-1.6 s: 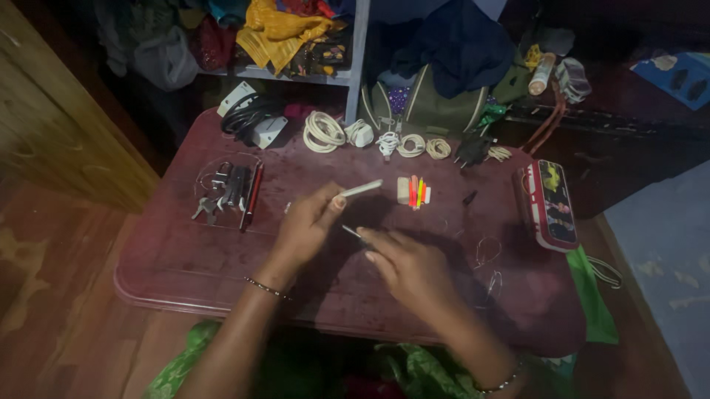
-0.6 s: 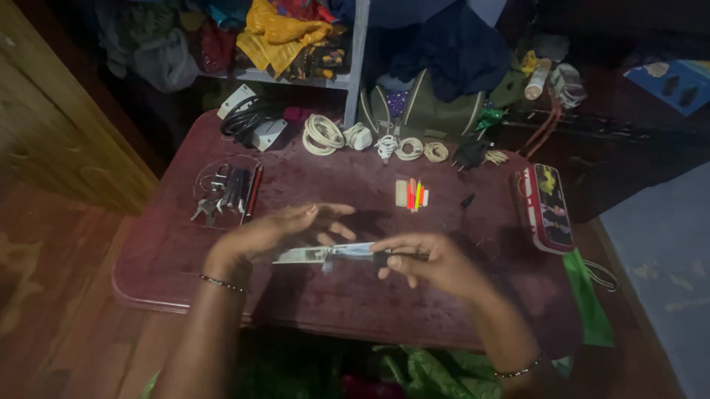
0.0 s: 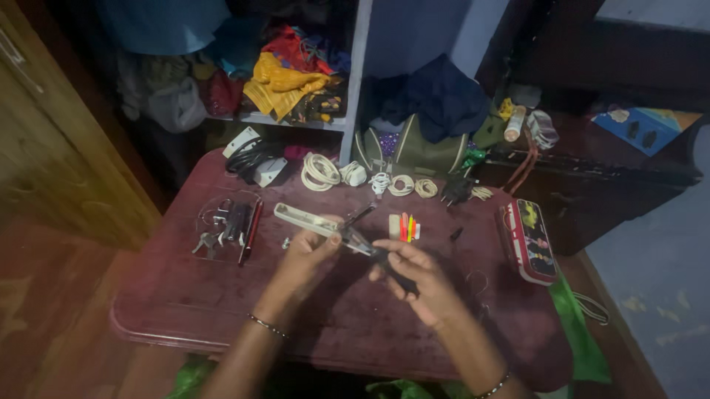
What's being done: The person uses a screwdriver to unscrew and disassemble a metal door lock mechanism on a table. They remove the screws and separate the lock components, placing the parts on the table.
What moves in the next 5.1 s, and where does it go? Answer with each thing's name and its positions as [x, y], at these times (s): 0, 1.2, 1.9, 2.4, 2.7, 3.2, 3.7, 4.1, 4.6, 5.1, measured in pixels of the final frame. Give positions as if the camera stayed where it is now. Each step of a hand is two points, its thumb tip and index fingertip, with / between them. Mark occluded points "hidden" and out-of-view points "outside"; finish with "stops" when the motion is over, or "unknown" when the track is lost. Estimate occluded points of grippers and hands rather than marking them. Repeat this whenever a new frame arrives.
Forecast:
black-handled screwdriver: [379, 258] [370, 258] [368, 252] [363, 263] [360, 261] [359, 260] [360, 264] [365, 261] [362, 265] [353, 265]
left hand: [339, 233]/[345, 220] [333, 236]/[339, 227] [334, 234]/[338, 224] [338, 239]/[338, 232] [336, 236]/[333, 227] [337, 235]/[334, 229] [338, 237]/[336, 231] [337, 237]/[335, 231] [348, 251]/[345, 243] [331, 242]/[328, 234]
right hand: [394, 256]/[377, 244] [386, 251]/[375, 261] [373, 264]/[378, 251] [376, 259]/[365, 259] [362, 272]/[368, 257] [358, 273]/[366, 257] [375, 259]/[362, 265] [361, 271]/[372, 257] [376, 255]/[356, 269] [355, 275]/[349, 268]

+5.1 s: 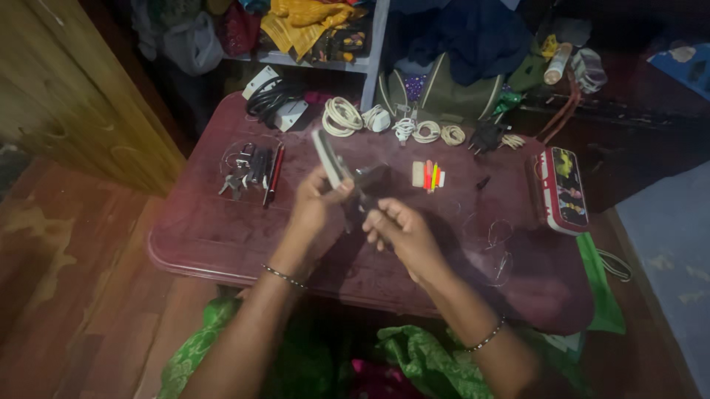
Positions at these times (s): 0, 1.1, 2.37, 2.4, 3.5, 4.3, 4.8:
black-handled screwdriver: [372, 207] [395, 188] [398, 191] [399, 191] [390, 191] [385, 201] [389, 200]
left hand: [349, 183]/[346, 174] [337, 173]/[343, 167] [335, 169]/[342, 169] [336, 169]/[342, 170] [344, 170]/[348, 166] [337, 169]/[343, 170] [355, 180]/[358, 172]
right hand: [373, 217]/[368, 210] [393, 204]/[400, 177] [397, 203]/[401, 181] [397, 202]/[403, 180] [394, 208]/[390, 189] [386, 215]/[386, 191] [388, 211]/[392, 187]

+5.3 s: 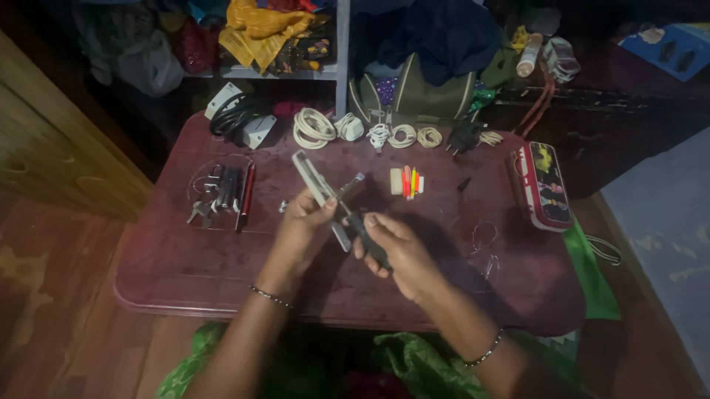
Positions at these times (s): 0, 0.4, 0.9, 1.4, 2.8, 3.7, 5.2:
black-handled screwdriver: [358, 225] [351, 225] [390, 194] [356, 219] [345, 234] [351, 223] [359, 224]
cream and metal stapler: [323, 199] [249, 179] [300, 181] [289, 182] [300, 189] [315, 200] [319, 205]
left hand: [336, 201]/[337, 201] [246, 171]/[246, 169] [301, 180]/[311, 178] [275, 171]/[300, 172] [291, 176]/[306, 183] [302, 182]/[331, 189] [310, 189]/[338, 190]
right hand: [370, 219]/[354, 220] [361, 238]/[367, 218] [397, 199]/[382, 192] [361, 235]/[359, 206] [347, 248]/[343, 221] [357, 240]/[353, 212] [364, 241]/[362, 211]

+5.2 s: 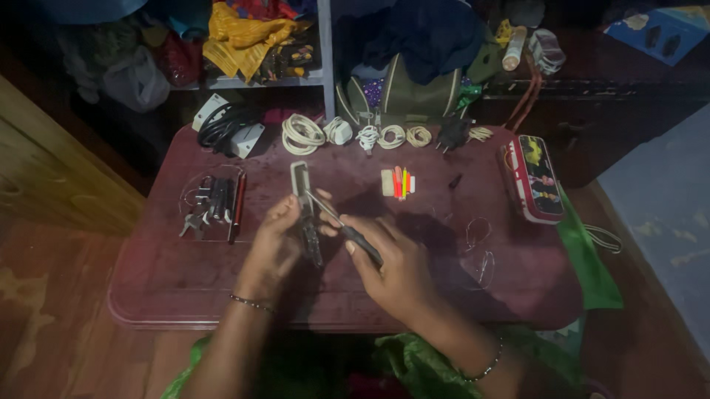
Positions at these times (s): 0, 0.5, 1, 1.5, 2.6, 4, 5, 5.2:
black-handled screwdriver: [345, 228] [344, 226] [377, 196] [359, 213] [359, 235] [386, 198] [381, 204] [384, 207]
cream and metal stapler: [306, 212] [310, 213] [295, 209] [320, 221] [278, 202] [345, 216] [330, 211] [323, 208]
left hand: [296, 196]/[325, 195] [306, 204]/[330, 198] [287, 190]/[317, 194] [312, 201]/[340, 208] [270, 188]/[299, 182] [354, 231]/[345, 202] [334, 223]/[327, 191] [340, 218]/[320, 181]
right hand: [351, 245]/[347, 216] [351, 247]/[346, 219] [386, 214]/[374, 189] [364, 228]/[360, 202] [341, 234]/[338, 230] [362, 222]/[364, 192] [356, 222]/[364, 194] [354, 221]/[360, 201]

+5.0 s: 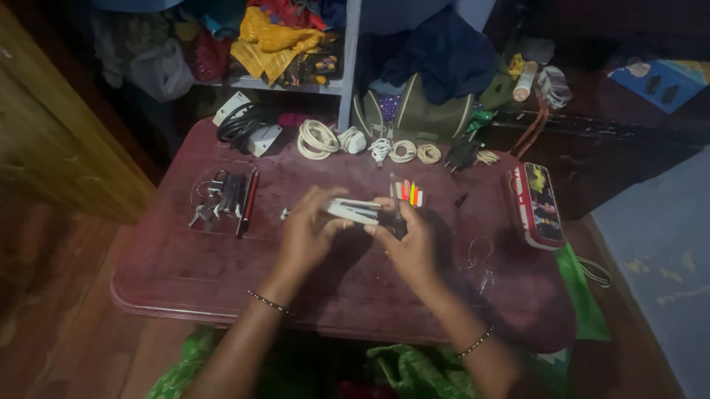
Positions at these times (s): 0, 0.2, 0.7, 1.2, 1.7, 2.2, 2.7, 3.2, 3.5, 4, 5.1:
black-handled screwdriver: [395, 212] [397, 215] [384, 225] [380, 223] [380, 218] [379, 219] [377, 221] [379, 218] [371, 224] [363, 234] [372, 219]
cream and metal stapler: [354, 212] [347, 208] [335, 206] [194, 171] [182, 185] [187, 179] [182, 184] stops
silver stapler with white tip: [233, 195] [233, 195] [233, 195] [233, 195] [233, 195] [233, 195] [233, 195] [299, 223] [341, 240] [330, 222] [354, 214]
left hand: [348, 226]/[345, 194] [354, 221]/[339, 185] [356, 220]/[355, 214] [220, 181]/[199, 172] [189, 185]/[173, 200] [191, 183]/[181, 176] [244, 188]/[220, 172] [235, 174]/[217, 180] [333, 226]/[337, 226] [321, 212]/[339, 211] [352, 202]/[361, 202]
right hand: [369, 226]/[379, 201] [367, 226]/[373, 207] [359, 225]/[360, 220] [357, 229]/[359, 213] [356, 224]/[359, 211] [357, 228]/[359, 213] [357, 231]/[358, 216] [358, 229]/[359, 214] [348, 231]/[351, 213] [339, 248]/[347, 223] [364, 228]/[369, 217]

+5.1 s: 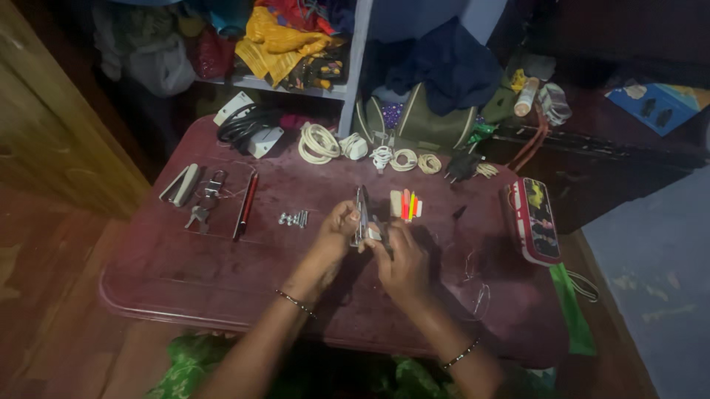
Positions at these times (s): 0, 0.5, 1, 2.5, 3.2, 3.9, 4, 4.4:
black-handled screwdriver: [379, 229] [460, 205] [424, 219] [379, 245] [377, 254] [380, 249] [380, 249] [369, 260]
silver stapler with white tip: [362, 224] [398, 248] [346, 202] [349, 213] [343, 223] [340, 207] stops
left hand: [358, 211]/[367, 211] [384, 253]/[394, 260] [341, 203]/[359, 204] [342, 214]/[350, 211] [338, 211]/[357, 199] [340, 212]/[347, 204] [339, 207]/[348, 203] [336, 201]/[346, 197]
right hand: [371, 239]/[376, 228] [442, 203]/[438, 203] [415, 236]/[424, 203] [380, 259]/[374, 240] [381, 257]/[371, 244] [390, 240]/[371, 234] [389, 237]/[369, 232] [372, 248]/[350, 260]

